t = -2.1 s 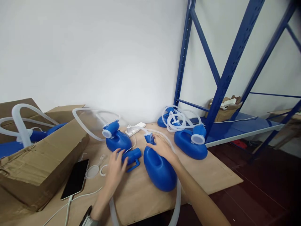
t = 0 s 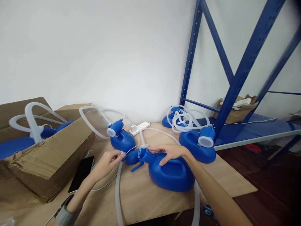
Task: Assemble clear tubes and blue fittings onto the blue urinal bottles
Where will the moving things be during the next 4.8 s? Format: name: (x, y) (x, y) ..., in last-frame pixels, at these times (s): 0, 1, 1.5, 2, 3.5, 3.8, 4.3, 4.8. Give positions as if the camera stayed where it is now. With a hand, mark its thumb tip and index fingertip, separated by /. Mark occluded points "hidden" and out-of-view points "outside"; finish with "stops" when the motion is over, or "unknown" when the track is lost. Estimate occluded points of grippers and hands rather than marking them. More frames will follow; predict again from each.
blue urinal bottle: (170, 172) (167, 155) (167, 155) (167, 155) (167, 155) (167, 155) (166, 155) (164, 157)
blue cup fitting with handle: (133, 158) (132, 162) (126, 182) (127, 195) (143, 171) (137, 169) (134, 167) (134, 167)
white plastic ring: (122, 154) (92, 189) (111, 179) (121, 185) (145, 153) (127, 164) hidden hidden
white plastic ring: (109, 168) (109, 168) (109, 168) (109, 168) (110, 166) (109, 155) (143, 141) (143, 144)
left hand: (126, 153)/(115, 163) (95, 191)/(96, 195) (113, 180)/(111, 170) (123, 185)/(124, 179) (112, 168)/(114, 168) (113, 152)/(115, 150) (146, 137)/(147, 139) (147, 138)/(151, 135)
right hand: (161, 167)/(147, 149) (130, 159)/(130, 157) (123, 191)/(119, 172) (125, 196)/(120, 174) (141, 174)/(139, 157) (135, 180)/(134, 157) (151, 153)/(151, 143) (158, 149)/(158, 143)

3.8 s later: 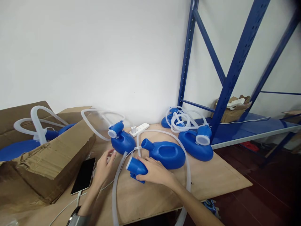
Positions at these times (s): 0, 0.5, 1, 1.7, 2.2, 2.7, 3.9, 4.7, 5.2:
blue cup fitting with handle: (138, 168) (135, 166) (135, 166) (135, 166) (130, 167) hidden (141, 179) hidden hidden
white plastic ring: (129, 163) hidden hidden hidden (121, 167) hidden (131, 170) hidden hidden
white plastic ring: (111, 155) (144, 140) (144, 143) stops
clear round lid with strap: (99, 170) (99, 170) (99, 170) (99, 170) (99, 170) (104, 170) (124, 173) (129, 179) (132, 180)
left hand: (115, 152)/(116, 150) (147, 136)/(148, 139) (147, 138)/(151, 135) (133, 150)/(133, 143) (103, 177)/(107, 169) (104, 171)/(111, 161) (125, 166)/(128, 156) (131, 182)/(133, 163) (132, 187)/(136, 166)
right hand: (137, 177)/(135, 156) (151, 152)/(151, 142) (158, 148)/(158, 143) (158, 145)/(158, 140) (130, 175)/(125, 158) unknown

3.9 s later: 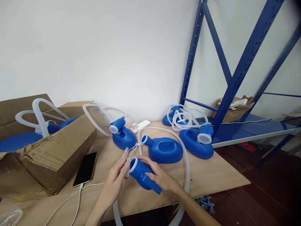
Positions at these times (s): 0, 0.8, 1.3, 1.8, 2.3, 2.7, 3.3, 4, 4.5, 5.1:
blue cup fitting with handle: (143, 175) hidden hidden (144, 190) (132, 180) (133, 178) (135, 173) (130, 176) (135, 180) (108, 154)
clear round lid with strap: (127, 168) (132, 174) (136, 175) (129, 180) (119, 180) (122, 183) (128, 186) (126, 195) (128, 194) (98, 160)
left hand: (128, 161)/(130, 152) (134, 177)/(135, 159) (135, 182)/(140, 162) (137, 173)/(137, 176) (129, 169)/(128, 175) (129, 172)/(133, 175) (132, 173)/(134, 179) (130, 177)/(132, 185) (135, 189)/(135, 173) (108, 153)/(101, 153)

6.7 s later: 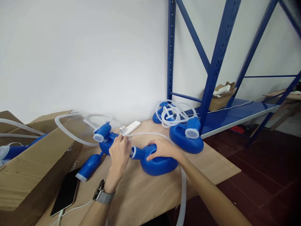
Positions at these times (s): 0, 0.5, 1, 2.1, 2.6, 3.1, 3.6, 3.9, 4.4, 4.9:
long clear tube with end cap: (184, 187) (187, 187) (187, 189) (193, 198) (191, 196) (191, 196) (191, 195) (192, 195) (191, 195) (193, 199)
left hand: (128, 139)/(129, 140) (134, 149)/(134, 144) (131, 157)/(136, 143) (142, 148)/(139, 154) (141, 148)/(138, 153) (143, 145)/(136, 153) (141, 146)/(140, 154) (141, 146)/(138, 153) (142, 146)/(140, 144) (141, 145)/(142, 144)
right hand: (147, 159)/(147, 146) (146, 158)/(148, 145) (146, 159)/(147, 146) (143, 152)/(147, 147) stops

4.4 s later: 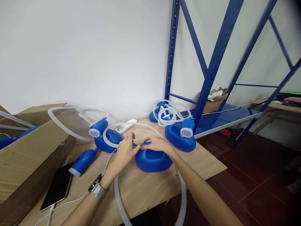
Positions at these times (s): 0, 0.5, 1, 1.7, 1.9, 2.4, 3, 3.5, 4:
blue urinal bottle: (153, 158) (154, 158) (153, 157) (155, 151) stops
blue cup fitting with handle: (83, 162) (83, 162) (83, 162) (83, 162) (85, 161) (62, 171) (60, 174) (58, 181) (57, 188)
long clear tube with end cap: (183, 188) (185, 192) (185, 197) (176, 173) (176, 173) (183, 173) (191, 173) (192, 174) (193, 177)
clear round lid with strap: (74, 172) (74, 172) (74, 172) (74, 172) (64, 175) (34, 182) (29, 185) (21, 193) (14, 206)
left hand: (138, 143)/(137, 141) (137, 142)/(139, 141) (136, 143)/(139, 143) (73, 180)/(72, 170) (82, 169)/(76, 163) (38, 176)/(44, 165) (39, 177)/(46, 164) (32, 180)/(39, 173) (39, 189)/(44, 178)

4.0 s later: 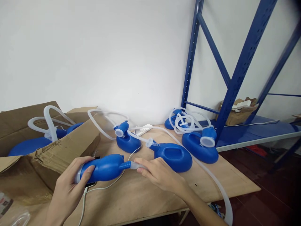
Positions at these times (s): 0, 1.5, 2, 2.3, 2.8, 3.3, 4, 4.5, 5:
blue cup fitting with handle: (103, 169) (100, 183) (100, 193) (103, 197) (96, 184) (96, 184) (102, 192) (104, 192) (107, 190)
long clear tube with end cap: (218, 185) (223, 186) (222, 187) (220, 187) (222, 189) (218, 189) (225, 188) (228, 189) (227, 191)
clear round lid with strap: (79, 175) (70, 193) (70, 201) (70, 211) (69, 194) (70, 195) (77, 196) (80, 193) (83, 190)
left hand: (93, 166)/(93, 161) (102, 191)/(90, 170) (105, 198)/(93, 180) (111, 206)/(96, 186) (102, 185)/(88, 174) (98, 188)/(87, 177) (102, 193)/(96, 180) (107, 192)/(100, 180) (108, 188)/(101, 178)
right hand: (137, 168)/(132, 163) (136, 176)/(131, 171) (135, 184)/(131, 175) (135, 186)/(132, 179) (130, 191)/(129, 171) (152, 182)/(149, 185) (137, 185)/(133, 178) (133, 189)/(133, 186) (130, 191)/(125, 177)

